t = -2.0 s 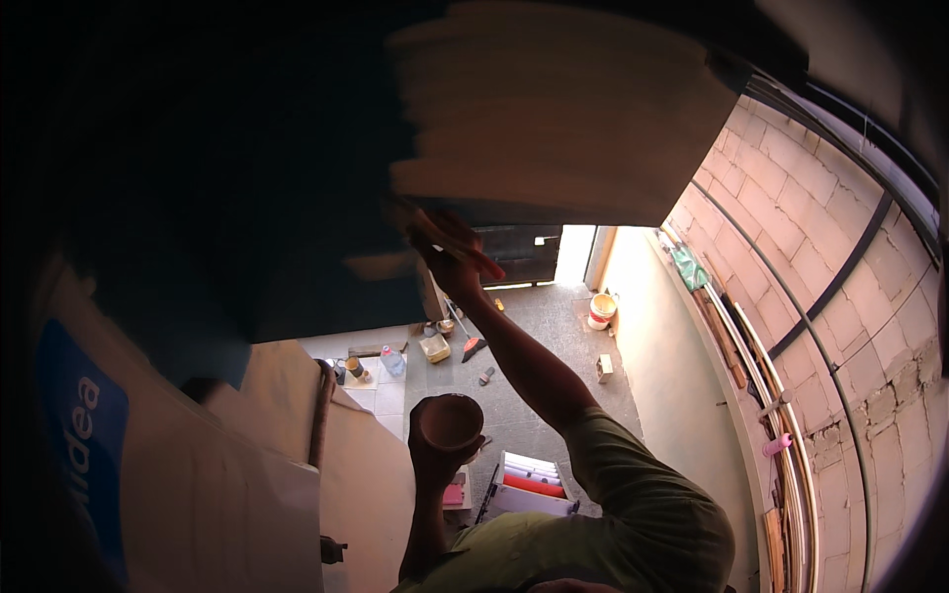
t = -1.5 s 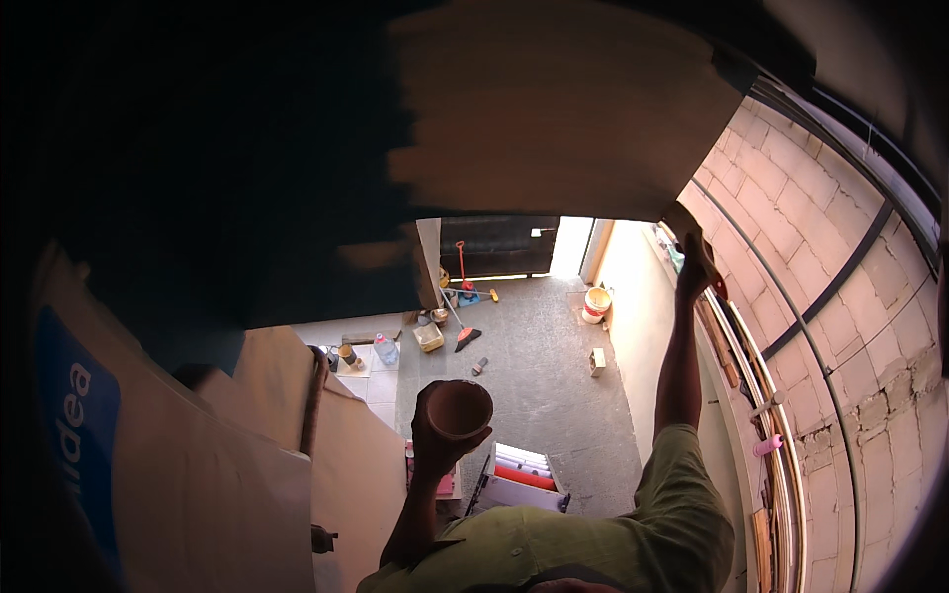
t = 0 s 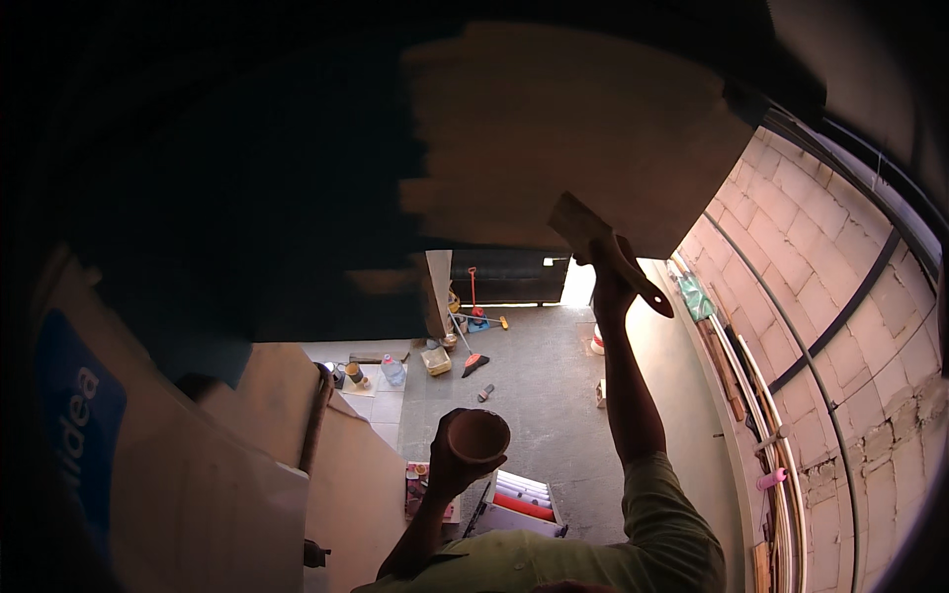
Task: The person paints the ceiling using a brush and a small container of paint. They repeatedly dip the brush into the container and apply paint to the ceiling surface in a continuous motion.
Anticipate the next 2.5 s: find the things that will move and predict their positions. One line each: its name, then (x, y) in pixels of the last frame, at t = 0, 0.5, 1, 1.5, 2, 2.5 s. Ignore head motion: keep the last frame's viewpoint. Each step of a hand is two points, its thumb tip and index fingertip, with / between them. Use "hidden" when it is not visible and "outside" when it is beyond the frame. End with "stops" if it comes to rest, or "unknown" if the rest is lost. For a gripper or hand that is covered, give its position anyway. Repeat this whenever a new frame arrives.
wide paintbrush with red-tipped handle: (605, 249) (475, 216) (751, 302) (631, 196) (489, 91) (490, 78)
small round paint cup: (477, 437) (445, 438) (484, 435) (469, 448) (449, 448) (454, 447)
left hand: (501, 459)/(469, 416) (473, 461)/(441, 420) (508, 460)/(476, 413) (493, 466)/(462, 428) (478, 467)/(444, 429) (482, 466)/(448, 427)
right hand: (596, 241)/(594, 235) (457, 214)/(459, 199) (745, 295)/(749, 287) (636, 189)/(629, 173) (469, 87)/(482, 62) (456, 66)/(470, 43)

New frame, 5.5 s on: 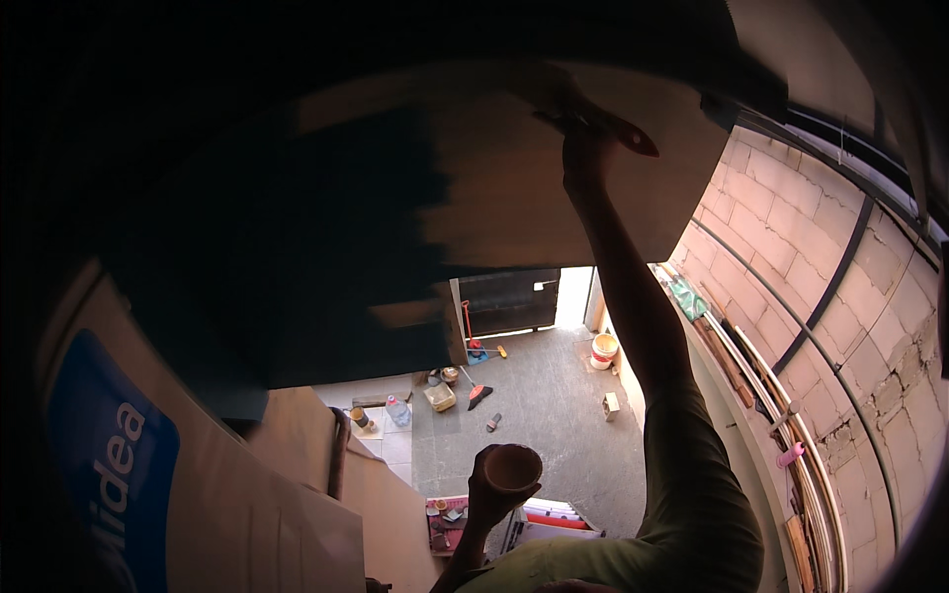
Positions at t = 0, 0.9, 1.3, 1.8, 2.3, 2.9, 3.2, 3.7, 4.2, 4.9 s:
wide paintbrush with red-tipped handle: (578, 110) (426, 109) (611, 120) (393, 144) (510, 143) (505, 159) (473, 178) (394, 142) (454, 131) (454, 139)
small round paint cup: hidden (494, 470) (517, 470) (504, 470) (495, 474) (496, 473) (488, 473) (488, 473) (492, 471) (497, 468)
right hand: (559, 104)/(562, 87) (404, 113)/(406, 98) (589, 119)/(595, 98) (378, 146)/(377, 126) (493, 141)/(490, 132) (490, 159)/(481, 145) (456, 170)/(458, 146) (396, 156)/(396, 143) (429, 154)/(438, 131) (420, 145)/(428, 116)

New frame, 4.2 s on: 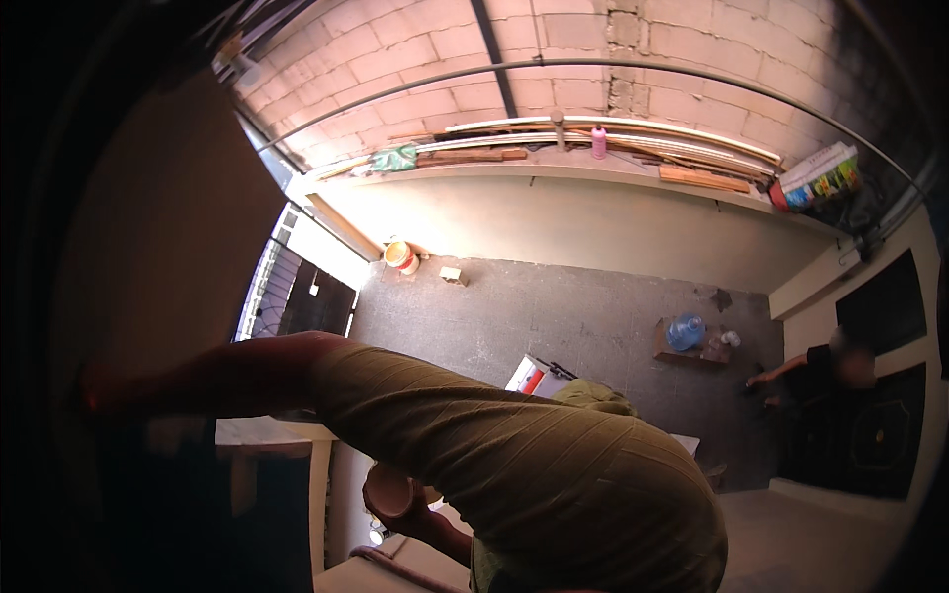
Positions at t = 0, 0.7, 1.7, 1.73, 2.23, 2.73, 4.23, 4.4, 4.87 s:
wide paintbrush with red-tipped handle: (86, 397) (89, 406) (94, 394) (95, 415) (96, 363) (127, 289) (115, 462) (126, 330) (115, 319)
right hand: (100, 432)/(85, 414) (91, 442)/(74, 420) (97, 412)/(78, 389) (97, 434)/(78, 413) (99, 356)/(86, 349) (137, 294)/(128, 295) (116, 474)/(108, 462) (124, 358)/(111, 337) (122, 328)/(104, 304)

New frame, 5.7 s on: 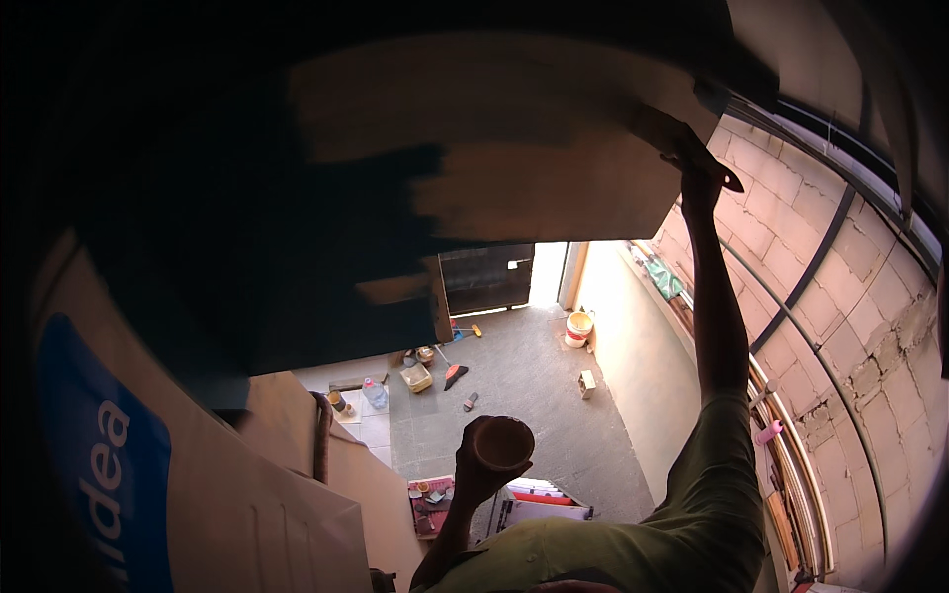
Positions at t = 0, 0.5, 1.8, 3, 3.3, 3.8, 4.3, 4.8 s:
wide paintbrush with red-tipped handle: (682, 145) (427, 102) (629, 108) (746, 166) (563, 130) (390, 141) (742, 187) (400, 187)
small round paint cup: (503, 443) (495, 444) (522, 444) (534, 439) (516, 440) (479, 444) (524, 436) (499, 447)
left hand: (531, 463)/(494, 420) (524, 460)/(484, 422) (548, 464)/(510, 421) (557, 460)/(522, 415) (543, 457)/(504, 417) (507, 459)/(467, 425) (551, 455)/(511, 412) (528, 461)/(486, 425)
right hand: (679, 143)/(684, 126) (402, 97)/(400, 86) (626, 113)/(630, 92) (748, 166)/(746, 155) (553, 144)/(556, 126) (388, 151)/(381, 140) (743, 184)/(742, 173) (379, 202)/(376, 174)

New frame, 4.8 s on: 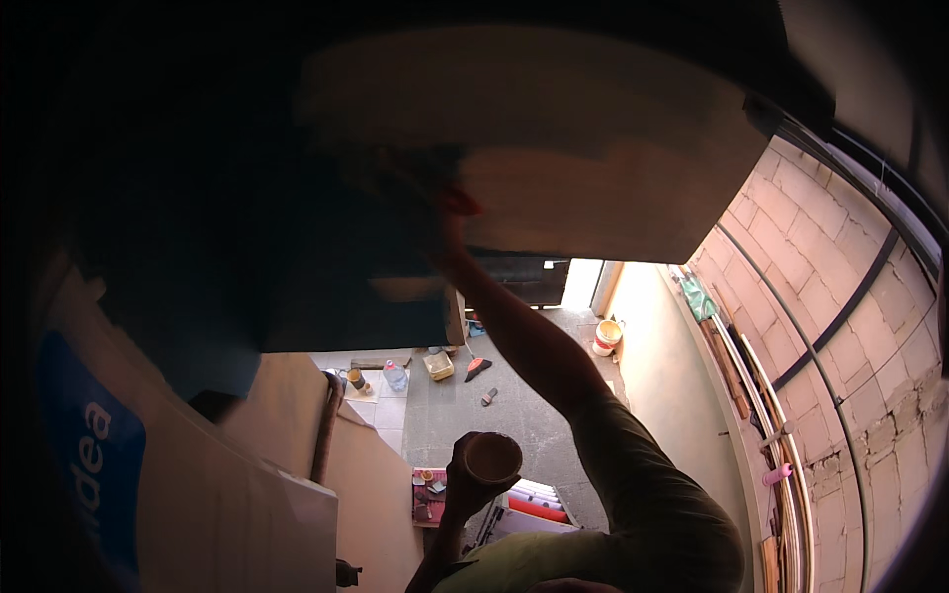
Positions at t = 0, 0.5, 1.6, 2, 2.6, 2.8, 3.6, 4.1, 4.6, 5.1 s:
wide paintbrush with red-tipped handle: (418, 184) (588, 167) (427, 199) (774, 250) (461, 226) (380, 204) (730, 378) (642, 534) (625, 436) (605, 480)
small round paint cup: (491, 460) (490, 450) (473, 452) (518, 453) (502, 458) (484, 458) (531, 462) (547, 493) (537, 487) (534, 488)
left hand: (518, 479)/(482, 436) (512, 473)/(484, 430) (499, 473)/(463, 430) (540, 478)/(508, 426) (528, 480)/(492, 432) (511, 479)/(474, 434) (550, 487)/(529, 436) (559, 519)/(551, 465) (554, 514)/(534, 459) (557, 512)/(536, 457)
right hand: (395, 198)/(394, 169) (554, 167)/(563, 148) (411, 201)/(419, 184) (775, 244)/(774, 237) (449, 242)/(446, 222) (362, 223)/(360, 199) (734, 386)/(742, 369) (647, 535)/(643, 531) (638, 448)/(628, 430) (589, 489)/(593, 469)

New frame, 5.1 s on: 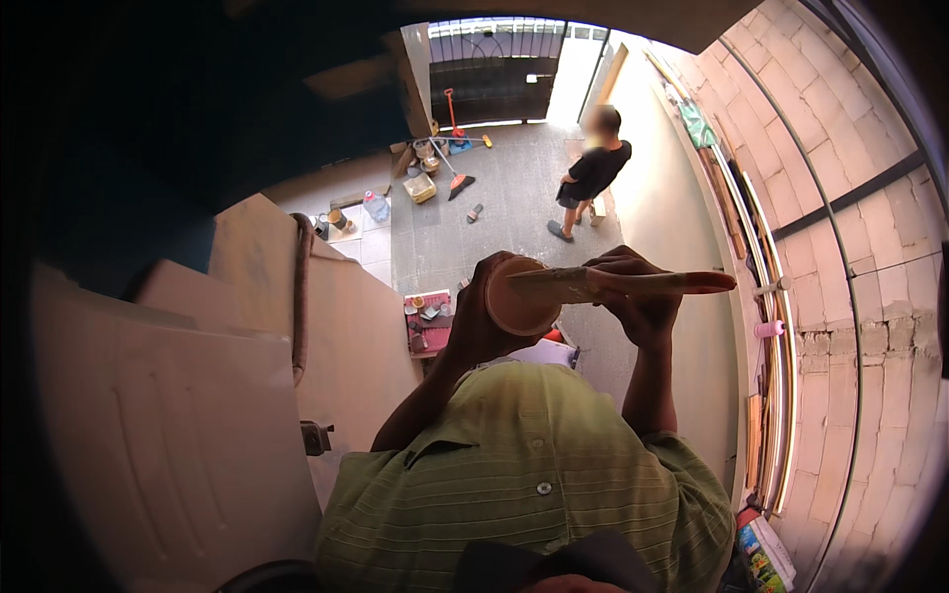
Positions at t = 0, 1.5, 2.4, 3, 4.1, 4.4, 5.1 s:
wide paintbrush with red-tipped handle: (611, 283) (591, 332) (609, 295) (616, 300) (622, 290) (606, 295) (618, 302)
small round paint cup: (520, 296) (533, 308) (533, 291) (533, 286) (531, 280) (532, 279) (525, 285)
left hand: (551, 329)/(520, 256) (556, 343)/(533, 270) (561, 325)/(528, 252) (562, 317)/(525, 247) (561, 311)/(522, 243) (558, 305)/(521, 241) (554, 313)/(516, 248)
right hand: (591, 295)/(594, 267) (572, 337)/(548, 309) (599, 303)/(595, 277) (602, 305)/(602, 278) (615, 296)/(608, 272) (599, 297)/(593, 276) (607, 307)/(605, 281)

